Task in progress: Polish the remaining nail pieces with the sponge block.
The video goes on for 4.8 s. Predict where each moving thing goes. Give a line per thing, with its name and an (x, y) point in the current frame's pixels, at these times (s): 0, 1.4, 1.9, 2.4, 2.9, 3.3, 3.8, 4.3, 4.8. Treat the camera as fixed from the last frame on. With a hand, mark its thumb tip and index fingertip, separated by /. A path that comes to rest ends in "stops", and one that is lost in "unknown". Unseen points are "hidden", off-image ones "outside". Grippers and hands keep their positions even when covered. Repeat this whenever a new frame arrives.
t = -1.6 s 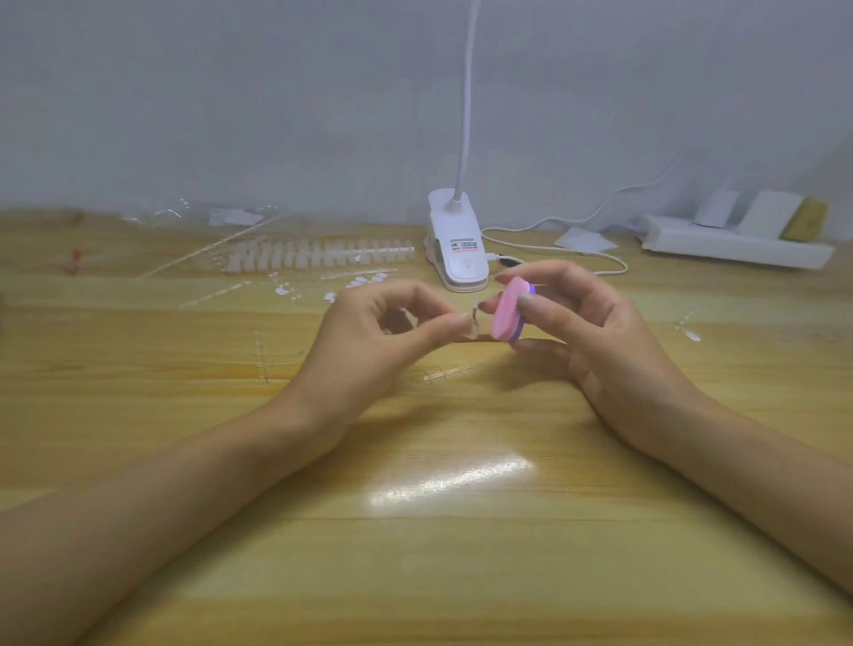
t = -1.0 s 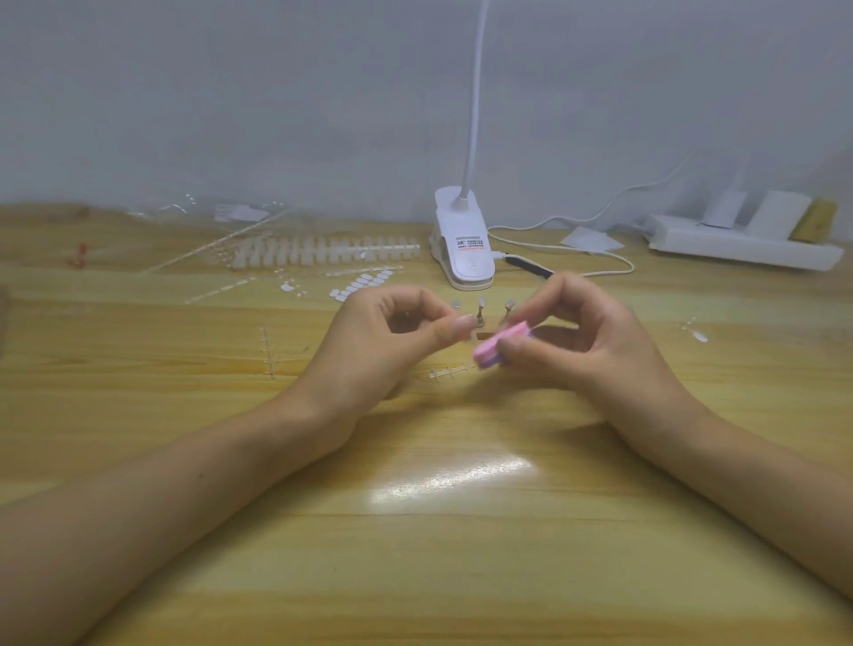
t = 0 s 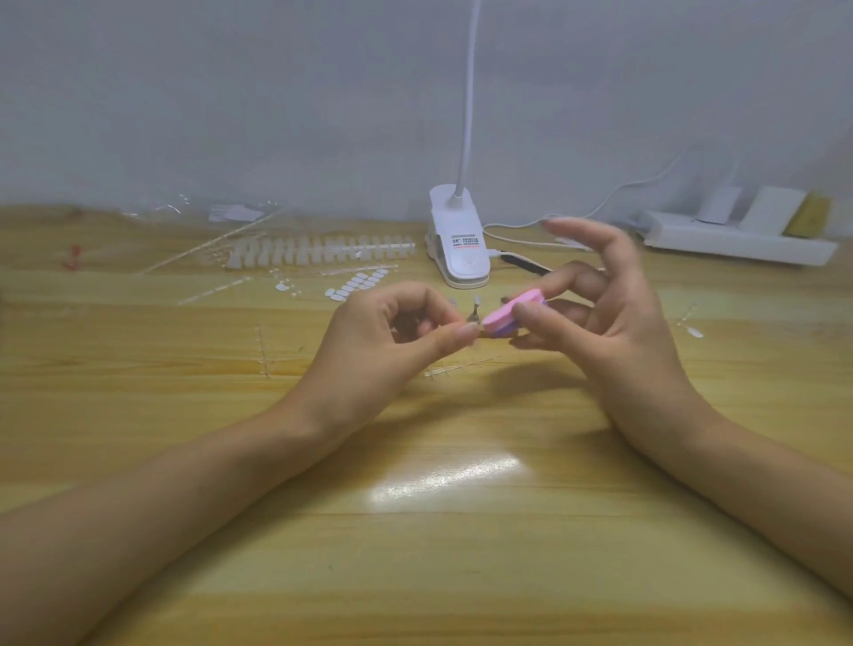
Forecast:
pink and purple sponge block: (512, 314) (493, 347) (492, 343) (500, 327) (486, 354) (484, 363) (489, 350) (493, 338) (511, 349)
right hand: (505, 313)/(529, 232) (484, 337)/(511, 228) (479, 346)/(502, 236) (501, 322)/(524, 230) (488, 345)/(481, 259) (486, 336)/(481, 255) (492, 330)/(486, 257) (503, 316)/(489, 265) (500, 321)/(492, 316)

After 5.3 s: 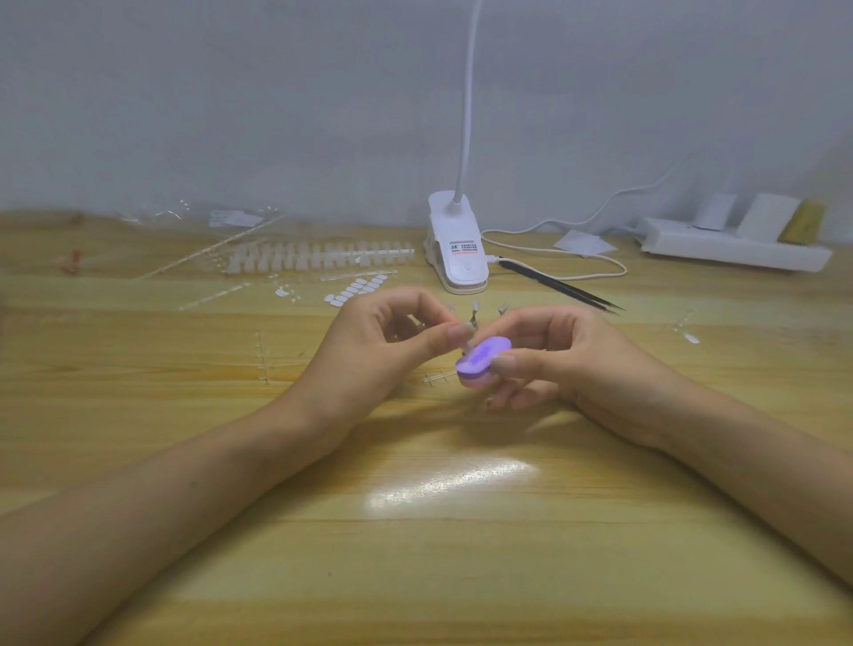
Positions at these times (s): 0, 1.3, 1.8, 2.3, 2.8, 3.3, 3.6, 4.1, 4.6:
pink and purple sponge block: (484, 361) (484, 374) (487, 363) (473, 353) (476, 358) (474, 368) (484, 352) (485, 351) (533, 295)
left hand: (476, 329)/(464, 344) (482, 337)/(466, 348) (483, 337)/(465, 348) (474, 325)/(454, 341) (474, 333)/(455, 347) (476, 337)/(456, 350) (476, 339)/(455, 349) (478, 340)/(458, 351) (483, 347)/(460, 356)
right hand: (485, 363)/(465, 350) (483, 327)/(466, 358) (484, 321)/(468, 350) (489, 328)/(465, 346) (485, 335)/(465, 353) (486, 337)/(469, 356) (498, 319)/(478, 341) (492, 331)/(481, 345) (548, 274)/(535, 287)

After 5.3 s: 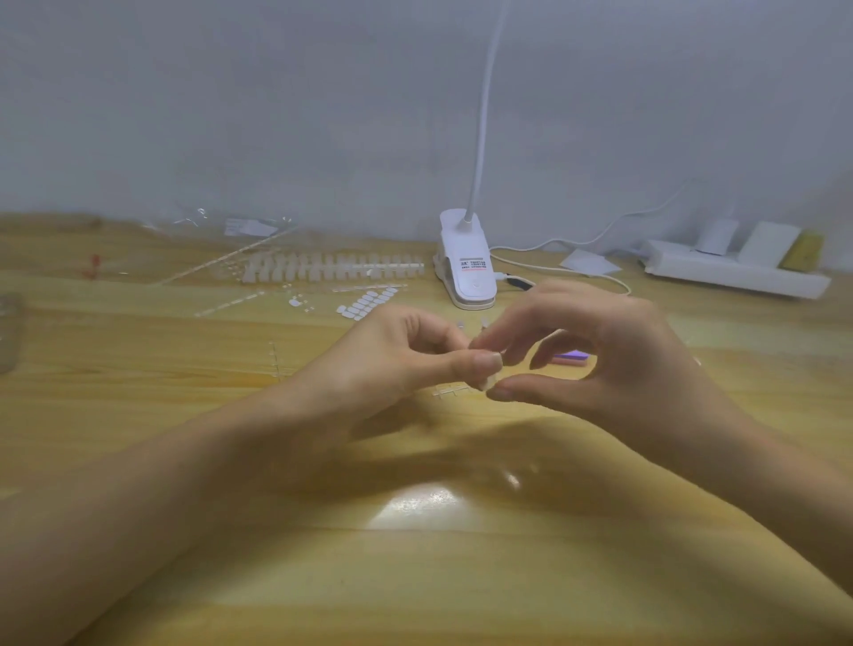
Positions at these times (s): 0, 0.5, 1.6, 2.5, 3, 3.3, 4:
small clear nail piece: (490, 381) (504, 354) (527, 317) (510, 332) stops
wooden nail stand with five metal pegs: (480, 355) (480, 355) (480, 355) (480, 355) (480, 355) (480, 355) (460, 346)
left hand: (509, 358)/(484, 383) (512, 330)/(483, 361) (529, 337)/(529, 274) (523, 329)/(516, 259) (520, 338)/(519, 260) (522, 341)/(521, 262) (406, 355)/(442, 260)
right hand: (489, 396)/(484, 358) (485, 372)/(504, 343) (524, 324)/(529, 318) (505, 334)/(506, 330) (569, 294)/(548, 340) (557, 306)/(514, 331) (509, 364)/(507, 288)

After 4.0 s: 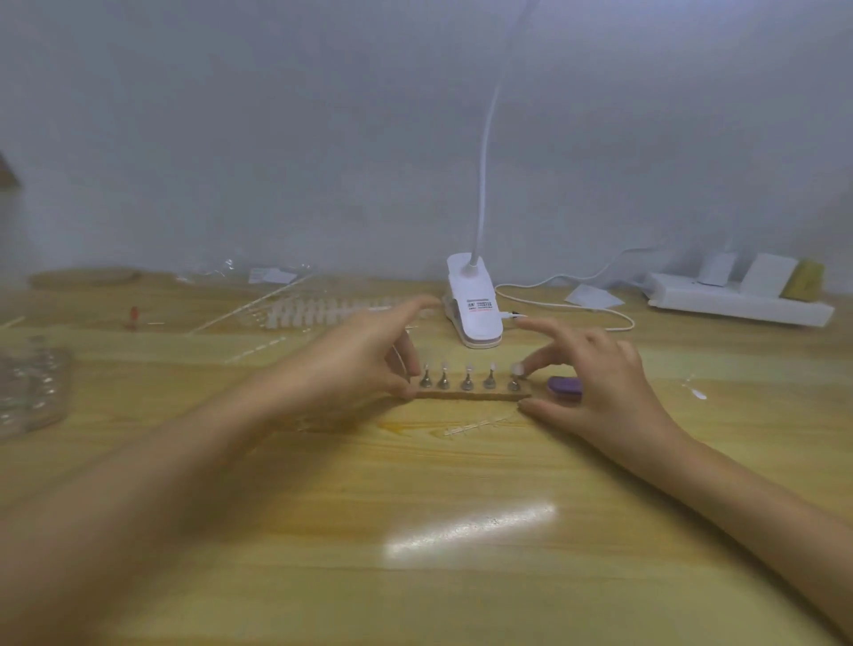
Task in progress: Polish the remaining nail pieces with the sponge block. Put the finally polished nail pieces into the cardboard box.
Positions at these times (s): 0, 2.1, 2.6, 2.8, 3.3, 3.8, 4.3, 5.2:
small clear nail piece: (516, 369) hidden outside hidden hidden hidden hidden hidden
wooden nail stand with five metal pegs: (468, 389) hidden outside outside outside outside outside outside

